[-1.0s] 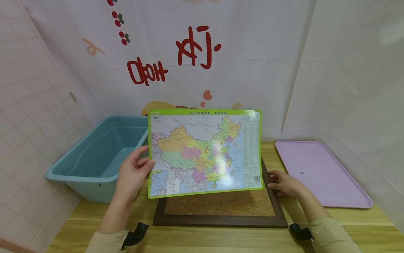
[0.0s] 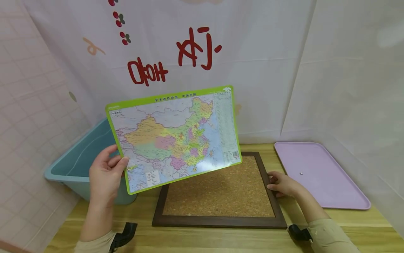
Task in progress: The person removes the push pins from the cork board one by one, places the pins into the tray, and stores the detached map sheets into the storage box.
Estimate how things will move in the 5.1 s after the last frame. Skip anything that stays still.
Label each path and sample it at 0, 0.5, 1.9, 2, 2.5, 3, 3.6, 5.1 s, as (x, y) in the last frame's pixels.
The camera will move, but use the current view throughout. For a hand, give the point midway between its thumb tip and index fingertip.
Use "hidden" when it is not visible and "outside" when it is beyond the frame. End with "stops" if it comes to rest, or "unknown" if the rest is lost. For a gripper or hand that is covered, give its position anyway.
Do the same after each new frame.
green-bordered map sheet of China: (177, 139) (159, 134) (98, 126) (92, 126) (77, 128) (67, 131) (80, 134) (84, 136)
left hand: (124, 152) (107, 150) (44, 150) (39, 151) (19, 155) (5, 152) (10, 143) (17, 122)

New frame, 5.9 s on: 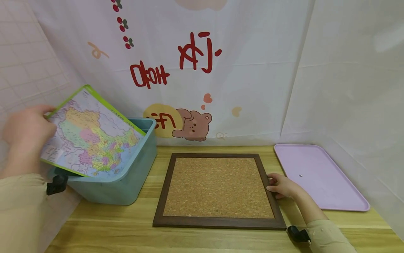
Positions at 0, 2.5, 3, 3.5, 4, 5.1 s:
green-bordered map sheet of China: (93, 141) hidden hidden (101, 157) stops

